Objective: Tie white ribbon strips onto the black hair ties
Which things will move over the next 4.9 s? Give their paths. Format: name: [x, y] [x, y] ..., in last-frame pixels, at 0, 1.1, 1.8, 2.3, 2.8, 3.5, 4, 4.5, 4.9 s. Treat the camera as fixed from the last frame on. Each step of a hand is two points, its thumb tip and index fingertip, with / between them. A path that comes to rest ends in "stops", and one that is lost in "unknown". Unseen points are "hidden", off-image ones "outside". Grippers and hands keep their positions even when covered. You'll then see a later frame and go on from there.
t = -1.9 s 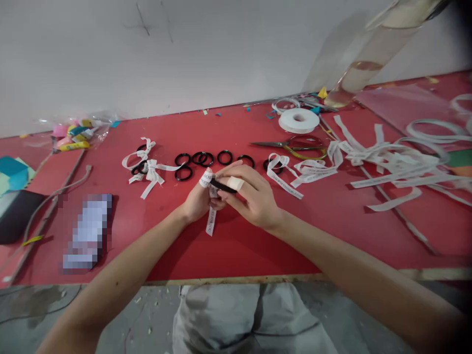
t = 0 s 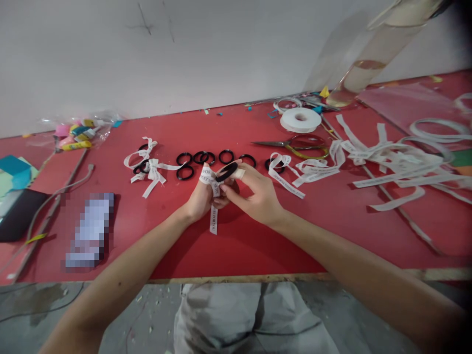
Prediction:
white printed ribbon strip: [213, 187] [209, 184] [209, 185] [216, 188] [205, 176] [212, 184] stops
black hair tie: [226, 172] [221, 170] [223, 171] [227, 175] [217, 166] [221, 168] stops
left hand: [208, 158]/[229, 184] [200, 153]/[237, 160] [210, 161]/[242, 160] [228, 194]/[220, 149] [212, 165]/[221, 155] [220, 162]/[225, 195] [219, 161]/[226, 192] [216, 157]/[223, 190] [216, 157]/[224, 192]
right hand: [225, 184]/[222, 182] [230, 183]/[221, 183] [235, 177]/[225, 179] [240, 175]/[233, 180] [233, 180]/[224, 182] [233, 180]/[226, 184] [222, 184]/[220, 178] [226, 184]/[223, 186] [226, 183]/[222, 187]

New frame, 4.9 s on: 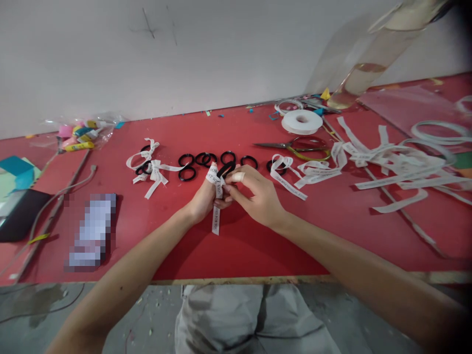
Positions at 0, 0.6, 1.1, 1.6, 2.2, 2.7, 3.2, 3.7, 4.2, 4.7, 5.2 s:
white printed ribbon strip: [217, 183] [217, 182] [218, 182] [218, 181] [216, 181] [217, 183] [220, 187] [231, 199] [211, 178] [214, 180] [225, 174]
black hair tie: [226, 170] [229, 171] [231, 170] [227, 167] [228, 169] [245, 174] stops
left hand: [219, 158]/[226, 193] [220, 163]/[238, 184] [218, 160]/[230, 186] [219, 160]/[228, 184] [220, 161]/[226, 187] [229, 172]/[238, 188] [234, 182]/[229, 198] [250, 217]/[244, 218] [213, 160]/[237, 180] [229, 174]/[237, 192] [223, 170]/[233, 192]
right hand: [229, 184]/[225, 188] [225, 189]/[224, 189] [229, 184]/[235, 185] [230, 182]/[233, 185] [227, 182]/[229, 181] [248, 170]/[237, 166] [232, 183]/[223, 179] [250, 169]/[237, 171] [237, 173]/[239, 173] [238, 174]/[234, 165] [259, 150]/[256, 153]

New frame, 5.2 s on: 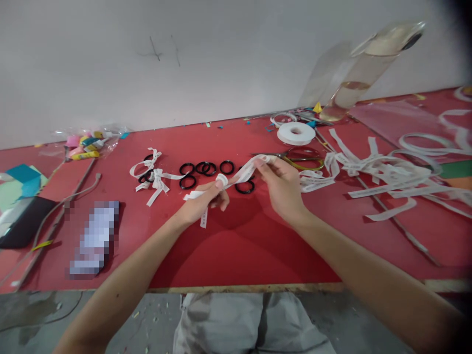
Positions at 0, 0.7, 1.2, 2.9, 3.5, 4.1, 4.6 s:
white printed ribbon strip: [224, 183] [239, 173] [238, 168] [247, 191] [219, 215] [223, 223] [234, 229]
left hand: [222, 179]/[231, 200] [214, 182]/[222, 170] [209, 177]/[215, 175] [228, 209]/[217, 223] [234, 203]/[223, 209] [240, 227]/[241, 237] [256, 247]/[259, 252]
right hand: [255, 161]/[253, 163] [250, 181]/[246, 191] [267, 154]/[267, 177] [296, 133]/[296, 150] [224, 195]/[232, 199] [232, 206]/[236, 209] [228, 204]/[237, 214]

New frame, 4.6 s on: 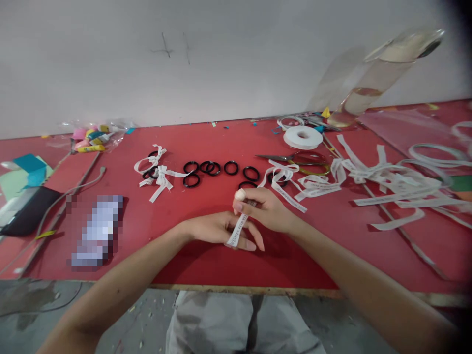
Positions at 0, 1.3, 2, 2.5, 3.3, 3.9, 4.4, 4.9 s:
white printed ribbon strip: [237, 229] [199, 191] [202, 198] [211, 202] [221, 211] [208, 196] [220, 195] [213, 203]
left hand: [259, 249]/[262, 254] [196, 160]/[229, 154] [209, 168]/[240, 181] [228, 200]/[254, 189] [235, 227]/[260, 211] [218, 186]/[242, 173] [227, 193]/[226, 177] [228, 193]/[262, 203]
right hand: [233, 204]/[241, 215] [215, 212]/[221, 206] [226, 218]/[238, 218] [231, 219]/[231, 221] [238, 195]/[246, 207] [233, 193]/[235, 204] [231, 216]/[219, 223] [237, 186]/[227, 191]

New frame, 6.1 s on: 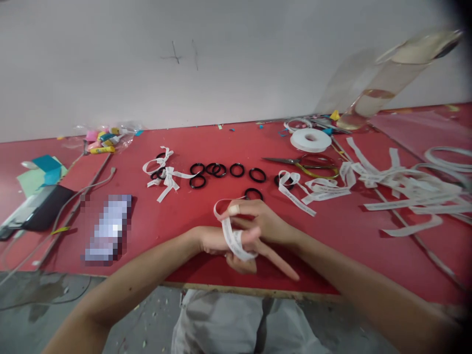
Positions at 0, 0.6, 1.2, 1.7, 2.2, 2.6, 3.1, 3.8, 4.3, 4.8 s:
white printed ribbon strip: [235, 241] [219, 200] [218, 194] [221, 196] [219, 204] [226, 206] [225, 206] [223, 197] [227, 199] [238, 204]
right hand: [228, 218]/[221, 221] [235, 199]/[229, 203] [238, 195]/[239, 202] [229, 210]/[222, 209] [220, 240]/[212, 209] [229, 227]/[225, 227] [223, 241]/[216, 219] [228, 212]/[223, 206] [232, 211]/[220, 208] [256, 183]/[249, 186]

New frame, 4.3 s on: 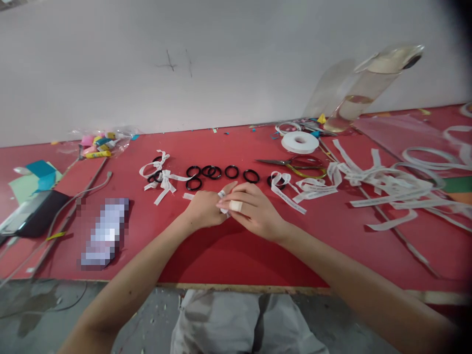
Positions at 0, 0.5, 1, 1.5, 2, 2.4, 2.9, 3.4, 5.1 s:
white printed ribbon strip: [223, 201] [233, 205] [230, 211] [232, 216] [230, 213] [231, 212] [233, 212] [230, 213] [212, 204]
black hair tie: [247, 197] [247, 197] [247, 197] [247, 197] [247, 197] [245, 195] [248, 191] [242, 189] hidden
left hand: [225, 209]/[224, 205] [247, 222]/[234, 215] [246, 214]/[278, 234] [249, 208]/[280, 229] [246, 202]/[278, 224] [242, 192]/[276, 222] [243, 194]/[275, 224] [244, 203]/[277, 230] unknown
right hand: [227, 212]/[216, 209] [249, 184]/[243, 187] [248, 176]/[249, 188] [243, 193]/[238, 195] [246, 187]/[240, 189] [246, 192]/[245, 197] [246, 189]/[240, 184] [243, 180]/[237, 178] [236, 234]/[235, 240]

